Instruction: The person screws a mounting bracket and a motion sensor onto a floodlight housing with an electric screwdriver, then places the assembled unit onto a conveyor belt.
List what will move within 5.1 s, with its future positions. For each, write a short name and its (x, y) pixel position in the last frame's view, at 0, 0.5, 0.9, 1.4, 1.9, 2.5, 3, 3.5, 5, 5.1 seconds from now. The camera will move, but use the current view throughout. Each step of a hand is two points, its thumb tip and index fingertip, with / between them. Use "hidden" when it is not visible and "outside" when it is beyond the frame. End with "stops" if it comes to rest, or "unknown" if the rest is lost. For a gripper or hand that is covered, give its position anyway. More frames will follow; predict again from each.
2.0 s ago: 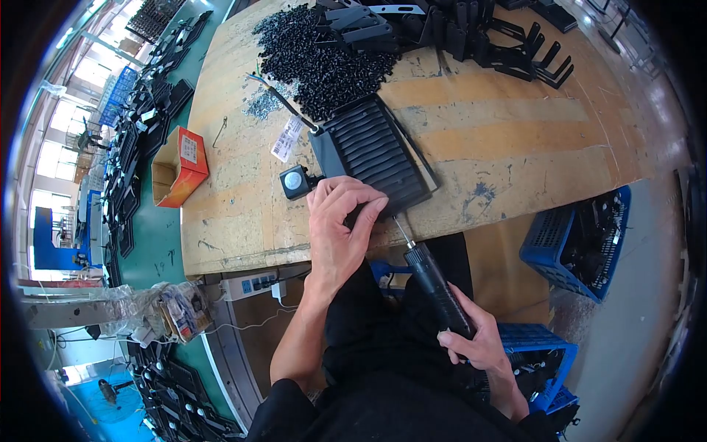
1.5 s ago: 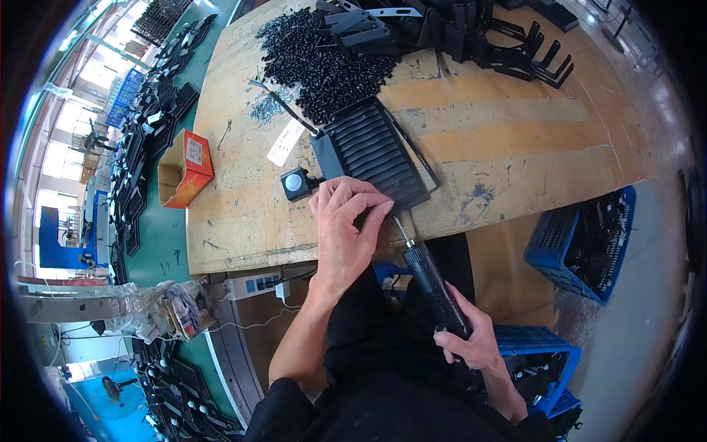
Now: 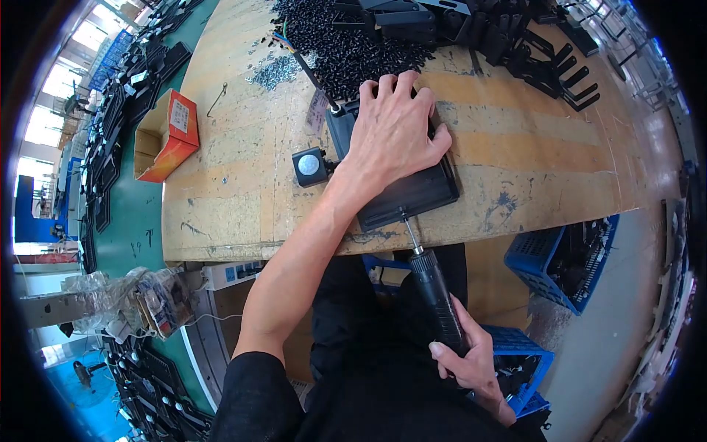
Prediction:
black electric screwdriver: (440, 301) (424, 301) (438, 332) (541, 305) (512, 246) (467, 191) (413, 137) (454, 99) hidden hidden
black floodlight with bracket and sensor: (394, 166) (395, 166) (392, 160) (387, 157) (272, 278) (111, 347) (109, 336) stops
left hand: (438, 127)/(419, 112) (441, 129)/(419, 106) (449, 132)/(439, 90) (439, 259)/(456, 208) outside (116, 384)/(101, 375) (106, 365)/(100, 362) (161, 370)/(154, 365) (67, 338)/(71, 337) (59, 315)/(65, 315)
right hand: (431, 350)/(445, 297) (430, 345)/(438, 295) (437, 354)/(426, 307) (509, 323)/(513, 280) (511, 292)/(501, 301) (433, 265)/(446, 275) (336, 231)/(368, 158) (448, 147)/(459, 110) (91, 288)/(89, 270) (88, 280)/(86, 263)

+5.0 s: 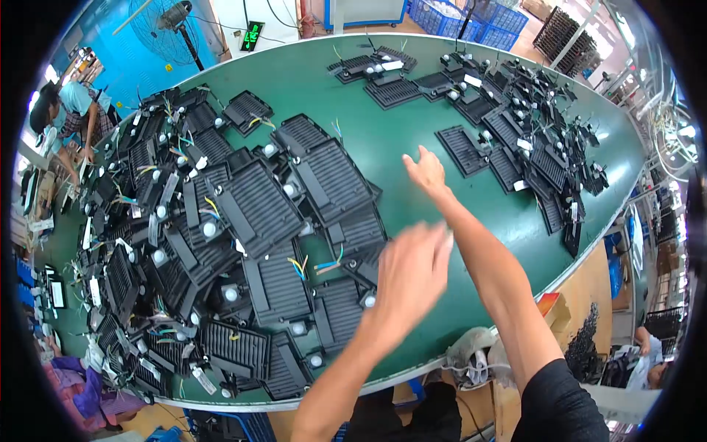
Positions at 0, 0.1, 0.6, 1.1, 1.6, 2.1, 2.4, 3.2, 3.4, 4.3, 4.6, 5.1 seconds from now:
black floodlight with sensor: (353, 69) (353, 69) (353, 69) (356, 67) (355, 69) (351, 70) (356, 71) (357, 80) (404, 67) outside outside (594, 330)
pair of black floodlights with sensors: (393, 86) (393, 86) (393, 86) (392, 88) (389, 82) (394, 78) (390, 85) (468, 136) (517, 222) outside (598, 425) (611, 371)
left hand: (448, 240)/(438, 238) (426, 136)/(419, 149) (352, 95)/(344, 96) (355, 68)/(346, 64) (346, 73)/(345, 69) (343, 73)/(343, 69) (344, 69)/(343, 66) (357, 45)/(354, 40) (406, 31)/(403, 25) unknown
right hand: (405, 155)/(422, 145) (411, 143)/(427, 134) (402, 86)/(411, 84) (394, 66)/(404, 70) (385, 49)/(384, 51) (365, 44)/(370, 41) (382, 41)/(387, 47) (486, 82)/(499, 81) (539, 215)/(573, 194) unknown

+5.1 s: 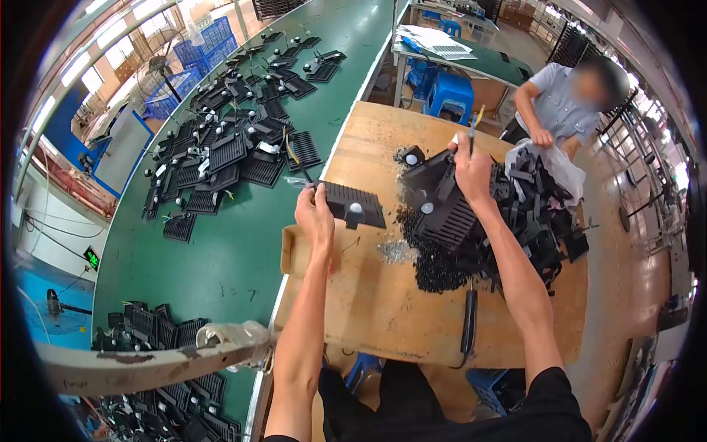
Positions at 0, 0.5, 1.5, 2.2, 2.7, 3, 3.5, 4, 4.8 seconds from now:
black floodlight with sensor: (351, 206) (356, 175) (361, 183) stops
pair of black floodlights with sensors: (442, 199) (414, 164) (395, 165) stops
black floodlight with sensor: (226, 152) (226, 152) (226, 152) (226, 152) (231, 153) (239, 166) (258, 165) (446, 153) (470, 181)
black floodlight with sensor: hidden hidden hidden hidden hidden hidden (221, 198) (358, 110) (442, 174)
left hand: (319, 184)/(320, 194) (335, 177)/(342, 178) (314, 180)/(310, 180) (233, 174)/(217, 160) (242, 184)/(237, 155) (244, 197)/(241, 167) (230, 219)/(229, 193) (355, 128)/(367, 106) (443, 191)/(453, 172)
right hand: (461, 135)/(452, 149) (416, 101)/(410, 119) (400, 139)/(405, 144) (414, 143)/(425, 133) (366, 184)/(369, 167) (264, 165)/(274, 173) (268, 152)/(281, 153) (459, 162)/(457, 162) (464, 184)/(463, 191)

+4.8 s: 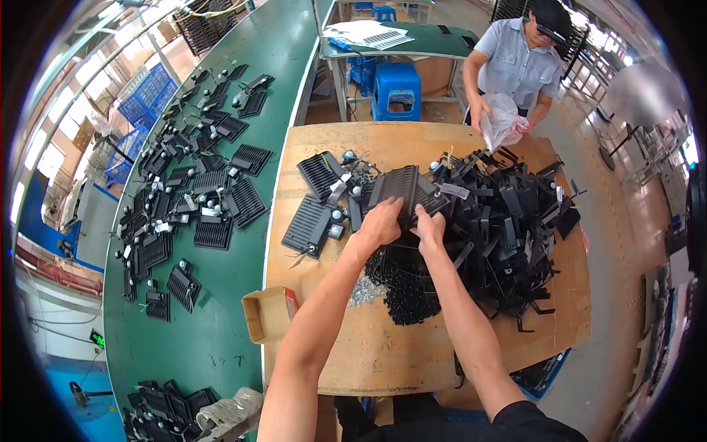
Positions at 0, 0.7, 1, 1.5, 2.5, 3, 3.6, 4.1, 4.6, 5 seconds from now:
black floodlight with sensor: (392, 192) (387, 179) stops
black floodlight with sensor: (252, 159) (252, 159) (252, 159) (252, 159) (231, 133) (432, 144) (505, 211) (479, 314) (420, 342) (405, 379)
black floodlight with sensor: (245, 201) (245, 201) (245, 201) (245, 201) (245, 201) (242, 200) (381, 230) (378, 230) (361, 260) (361, 260)
left hand: (393, 222)/(400, 196) (373, 203)/(382, 191) (245, 212)/(244, 205) (252, 253)/(241, 241) (239, 220)/(230, 231) (234, 202)/(235, 210) (371, 248)/(364, 250) (373, 258)/(367, 262) (371, 345)/(403, 345) (382, 392)/(393, 377)
right hand: (417, 204)/(419, 211) (398, 218)/(411, 209) (359, 188)/(362, 180) (246, 180)/(251, 168) (230, 97)/(228, 102) (442, 96)/(438, 105) (548, 189)/(535, 188) (512, 318)/(509, 312) (441, 373)/(430, 372) (415, 420)/(411, 419)

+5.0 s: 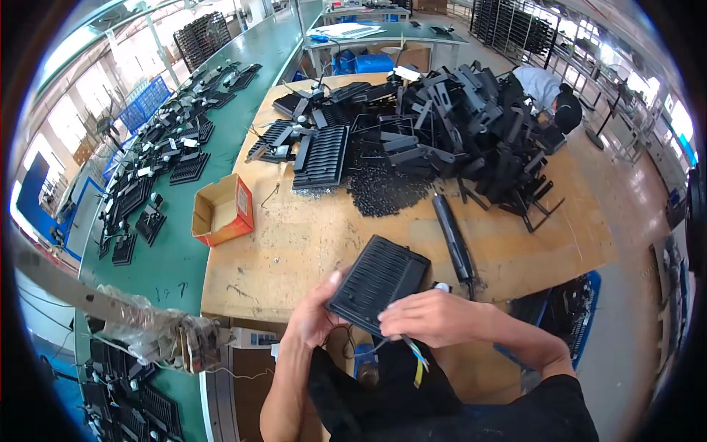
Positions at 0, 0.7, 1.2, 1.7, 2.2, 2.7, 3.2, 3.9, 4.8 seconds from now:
black electric screwdriver: (453, 238) (449, 237) (449, 238) (447, 238) (447, 237) (441, 232) (446, 239) (499, 277) (478, 279)
black floodlight with sensor: (379, 284) (373, 269) (373, 269) (373, 269) (373, 269) (373, 269) (373, 269) (375, 269) (411, 271)
black floodlight with sensor: (321, 157) (321, 157) (328, 144) (498, 99) (600, 257) (588, 190) (562, 181) (552, 191) (552, 191)
left hand: (336, 278)/(357, 270) (300, 201)/(284, 197) (345, 164)/(308, 137) (533, 147)/(499, 84) (595, 283)/(603, 242) (595, 212)/(577, 186) (570, 200)/(557, 177) (390, 319)/(385, 283) (328, 135)/(323, 131)
right hand: (398, 338)/(389, 332) (446, 268)/(466, 234) (456, 264)/(475, 235) (458, 265)/(477, 236) (461, 265)/(479, 236) (456, 268)/(468, 241) (462, 266)/(481, 239) (502, 312)/(494, 279) (465, 309)/(479, 282)

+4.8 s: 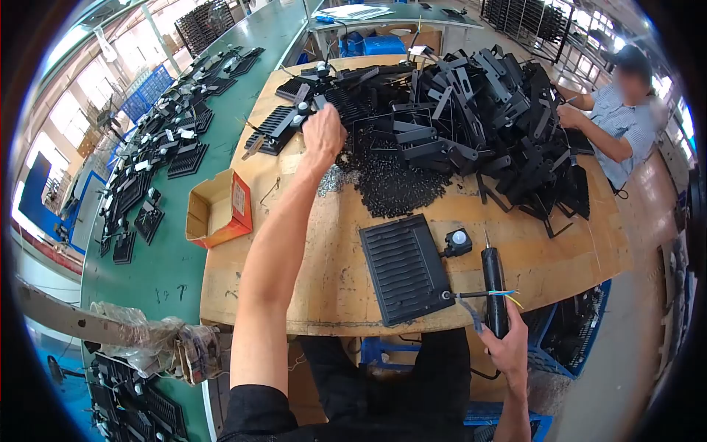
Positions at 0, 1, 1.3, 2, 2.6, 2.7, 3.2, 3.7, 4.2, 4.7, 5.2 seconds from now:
black electric screwdriver: (495, 290) (511, 313) (510, 313) (502, 378) (408, 395) (405, 396) (417, 396) (410, 387) (435, 364) (469, 382) (466, 381)
small black screw: hidden hidden hidden (329, 218) (353, 343) (351, 345) (364, 344) (360, 332) (397, 299) (449, 317) (445, 318)
left hand: (333, 124)/(327, 120) (394, 291)/(386, 288) (387, 220)/(390, 210) (341, 215)/(342, 211) (345, 330)/(351, 332) (343, 335)/(352, 338) (354, 339)/(367, 341) (352, 333)/(369, 331) (319, 201)/(323, 194) (314, 208)/(316, 207) (314, 221)/(319, 216)
right hand: (481, 327)/(497, 295) (498, 347)/(512, 307) (497, 349)/(515, 312) (488, 411)/(510, 374) (413, 436)/(416, 388) (411, 435)/(415, 388) (422, 428)/(433, 384) (412, 426)/(417, 381) (431, 404)/(442, 357) (459, 419)/(475, 376) (457, 416)/(472, 373)

